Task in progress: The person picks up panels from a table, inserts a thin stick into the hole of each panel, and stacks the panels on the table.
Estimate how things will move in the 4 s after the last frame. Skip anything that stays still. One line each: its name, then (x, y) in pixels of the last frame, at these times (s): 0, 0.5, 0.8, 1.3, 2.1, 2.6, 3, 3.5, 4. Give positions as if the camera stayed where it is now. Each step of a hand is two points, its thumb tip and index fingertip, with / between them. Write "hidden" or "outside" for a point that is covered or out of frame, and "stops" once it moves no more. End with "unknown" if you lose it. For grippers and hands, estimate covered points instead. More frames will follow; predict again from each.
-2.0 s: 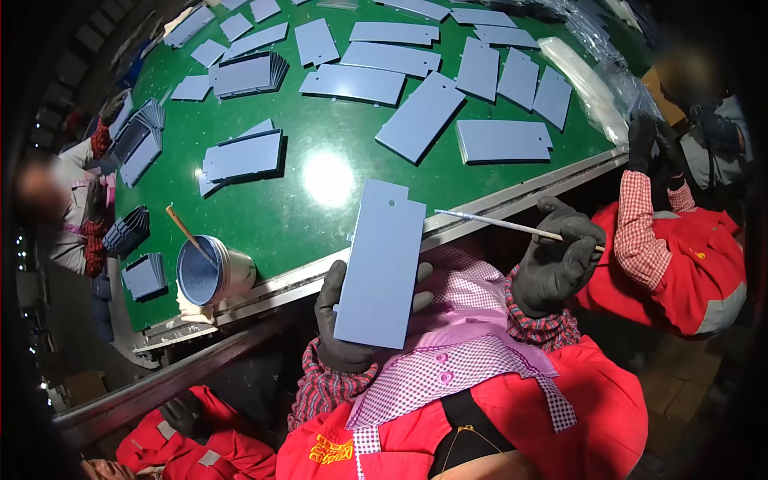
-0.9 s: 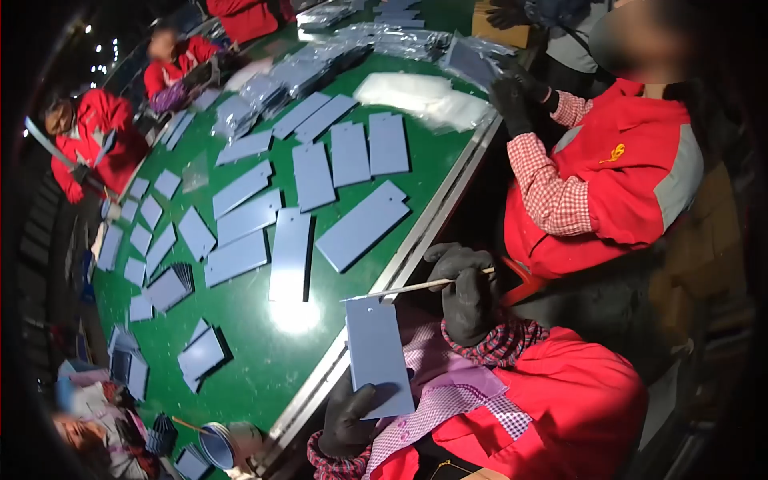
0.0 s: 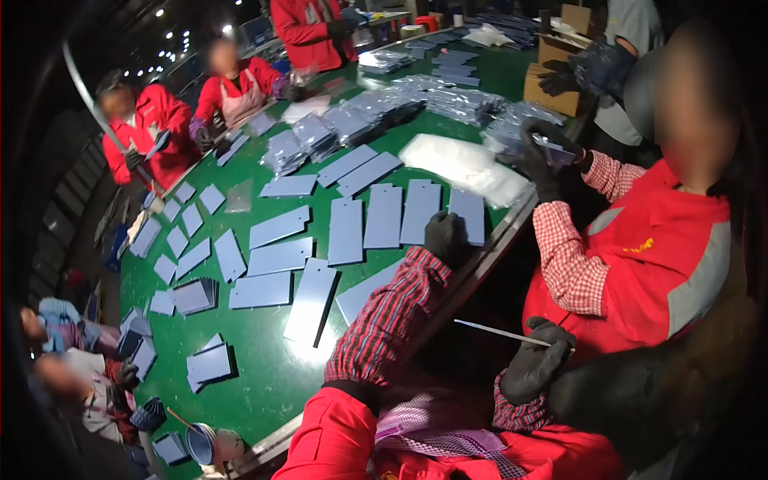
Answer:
thin wooden stick: (510, 335) (521, 341) (504, 336) (431, 364) (410, 375) (358, 388) (342, 380) (311, 329) (346, 333)
blue notched panel with hole: (209, 365) (209, 365) (209, 365) (206, 367) (274, 396) (316, 420) (318, 422) (332, 426) (321, 422)
left hand: (468, 227)/(461, 227) (450, 220)/(446, 204) (388, 236)/(392, 232) (209, 358)/(186, 365) (262, 397)/(278, 379) (297, 413)/(332, 409) (298, 416)/(332, 412) (314, 427)/(342, 429) (300, 417)/(340, 416)
right hand: (564, 347)/(549, 335) (567, 356)/(557, 343) (552, 352)/(543, 337) (487, 373)/(463, 363) (473, 379)/(447, 369) (399, 397)/(386, 376) (375, 387)/(362, 371) (319, 383)/(316, 347) (370, 357)/(359, 341)

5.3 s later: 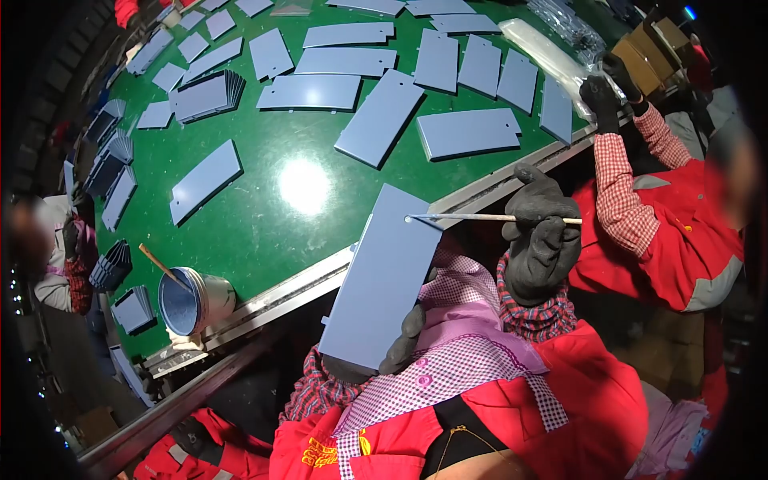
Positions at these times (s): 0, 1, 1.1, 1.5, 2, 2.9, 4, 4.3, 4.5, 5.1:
thin wooden stick: (496, 217) (498, 204) (499, 200) (499, 204) (497, 216) (487, 221) (515, 210) (526, 205) (529, 206) (521, 208)
blue notched panel with hole: (380, 278) (386, 270) (387, 268) (386, 269) (381, 276) (377, 278) (377, 269) (385, 262) (386, 259) (395, 260)
left hand: (365, 268)/(432, 268) (365, 265)/(430, 260) (366, 262)/(431, 258) (370, 259)/(435, 257) (364, 272)/(425, 269) (365, 268)/(428, 269) (354, 256)/(404, 242) (372, 264)/(419, 252) (366, 266)/(414, 258) (381, 255)/(444, 257)
right hand: (552, 224)/(523, 204) (553, 209)/(522, 189) (554, 207)/(520, 187) (556, 214)/(523, 192) (552, 234)/(519, 209) (546, 227)/(515, 208) (580, 228)/(552, 203) (586, 222)/(561, 199) (587, 219)/(563, 199) (580, 222)/(552, 202)

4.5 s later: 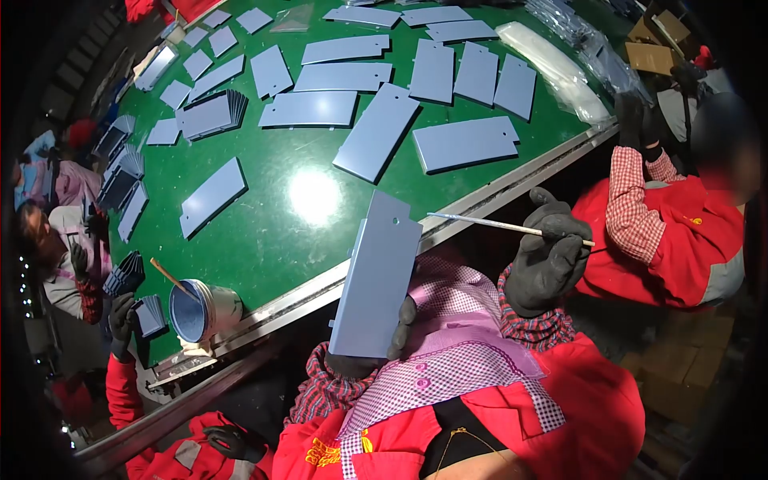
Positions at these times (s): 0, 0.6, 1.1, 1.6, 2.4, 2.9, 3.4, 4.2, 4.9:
thin wooden stick: (511, 227) (503, 230) (563, 218) (617, 214) (626, 223) (618, 222) (575, 229) (576, 231) (547, 254)
blue notched panel with hole: (376, 277) (380, 279) (391, 270) (542, 145) (555, 112) stops
blue notched panel with hole: (212, 197) (212, 197) (212, 197) (212, 197) (212, 197) (212, 197) (200, 206) (223, 185) (316, 283)
left hand: (359, 282)/(405, 275) (371, 273)/(433, 275) (392, 274)/(408, 267) (532, 177)/(535, 141) (573, 136)/(569, 127) (510, 156)/(508, 131) (241, 182)/(225, 167) (266, 168)/(237, 143) (265, 245)/(304, 206)
right hand: (573, 240)/(548, 219) (565, 243)/(536, 222) (614, 251)/(592, 225) (645, 243)/(643, 246) (653, 248)/(649, 246) (645, 258)/(650, 247) (632, 285)/(609, 264) (633, 274)/(607, 258) (613, 296)/(588, 274)

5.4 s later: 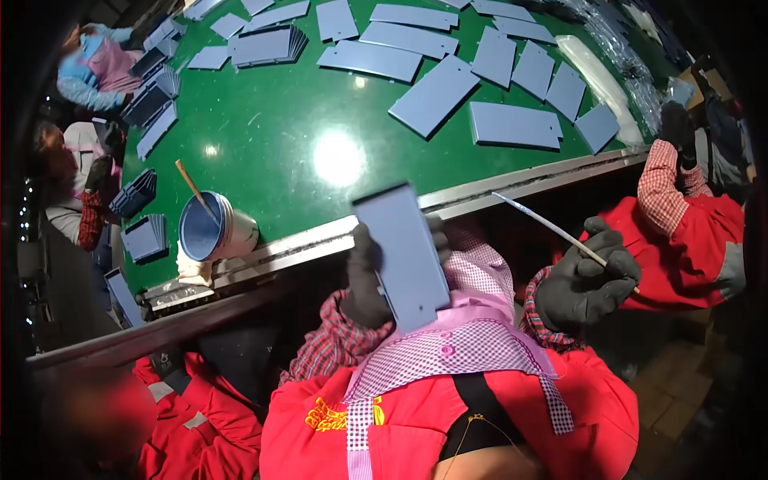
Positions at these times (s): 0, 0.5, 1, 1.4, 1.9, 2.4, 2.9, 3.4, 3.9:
thin wooden stick: (568, 238) (504, 263) (491, 252) (487, 255) (487, 255) (533, 228) (514, 236) (487, 248) (485, 248)
blue notched panel with hole: (402, 256) (363, 199) (353, 192) (347, 193) (346, 194) (368, 180) (367, 170) (352, 177) (350, 178)
left hand: (345, 227)/(428, 214) (286, 187)/(363, 143) (279, 188)/(343, 136) (274, 190)/(335, 137) (269, 193)/(335, 137) (310, 167)/(340, 149) (330, 162)/(345, 152) (314, 170)/(327, 162) (315, 173)/(325, 160)
right hand: (620, 292)/(608, 257) (559, 288)/(537, 271) (546, 278)/(508, 259) (540, 281)/(503, 263) (543, 276)/(507, 263) (603, 271)/(583, 243) (572, 269)/(548, 243) (528, 275)/(502, 263) (528, 275)/(505, 256)

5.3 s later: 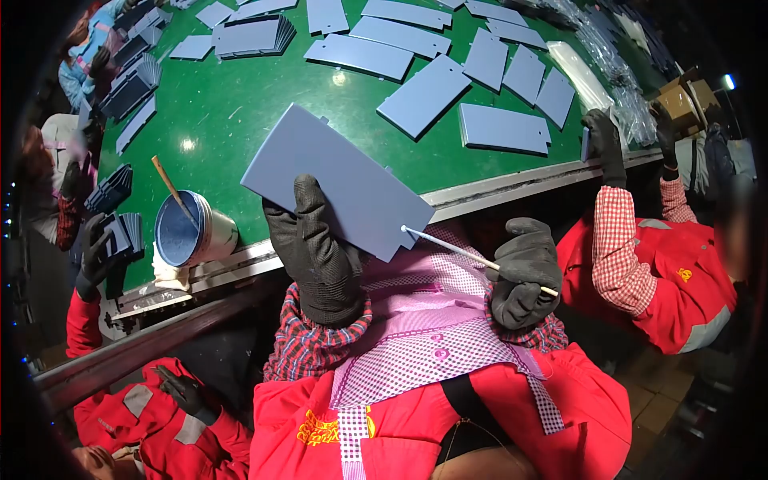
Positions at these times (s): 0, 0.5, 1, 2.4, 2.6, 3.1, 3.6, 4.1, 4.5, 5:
thin wooden stick: (480, 259) (485, 250) (471, 271) (507, 256) (489, 266) (476, 262) (528, 272) (618, 273) (626, 269) (545, 270)
blue notched panel with hole: (338, 182) (343, 178) (334, 195) (332, 191) (325, 197) (327, 193) (350, 203) (539, 154) (585, 160) (577, 148)
left hand: (301, 183)/(297, 163) (301, 178)/(304, 159) (287, 192)/(298, 173) (303, 207)/(289, 178) (297, 224)/(295, 202) (321, 217)/(287, 192) (329, 210)/(336, 188) (521, 128)/(518, 122) (587, 131)/(585, 136) (578, 121)/(573, 122)
right hand: (525, 289)/(501, 268) (528, 274)/(501, 264) (513, 299)/(489, 281) (561, 290)/(543, 263) (540, 296)/(520, 273) (523, 287)/(500, 269) (569, 298)/(548, 277) (632, 320)/(631, 300) (661, 248)/(663, 238) (631, 120)/(627, 110)

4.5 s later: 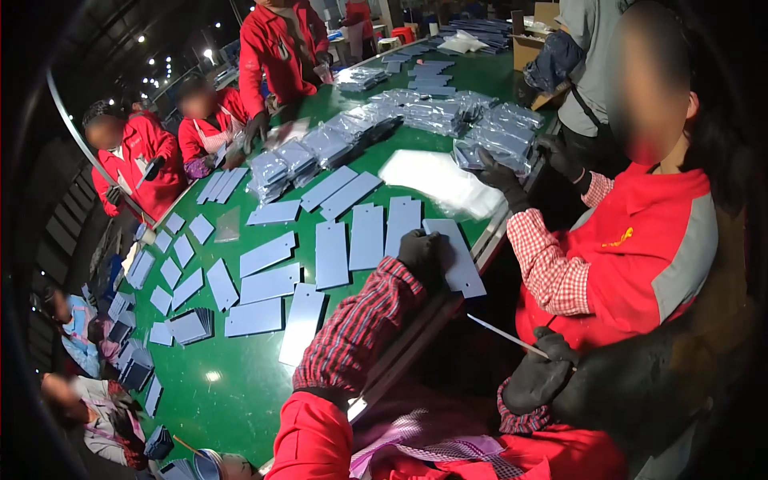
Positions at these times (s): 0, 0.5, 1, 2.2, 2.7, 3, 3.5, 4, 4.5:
thin wooden stick: (516, 341) (525, 342) (515, 340) (396, 369) (383, 348) (444, 339) (355, 341) (361, 353) (399, 375)
blue notched panel with hole: (454, 257) (453, 243) (446, 239) stops
left hand: (436, 233)/(439, 237) (436, 221)/(434, 226) (422, 217)/(421, 214) (188, 321)/(186, 330) (169, 323)/(173, 338) (165, 328)/(169, 343) (162, 331)/(166, 344) (158, 327)/(162, 337) (161, 333)/(168, 337)
right hand: (545, 280)/(543, 265) (484, 155)/(478, 148) (545, 312)/(537, 293) (451, 387)/(431, 371) (422, 339)/(415, 336) (437, 157)/(440, 156) (388, 324)/(387, 322) (398, 354)/(391, 349) (452, 383)/(433, 376)

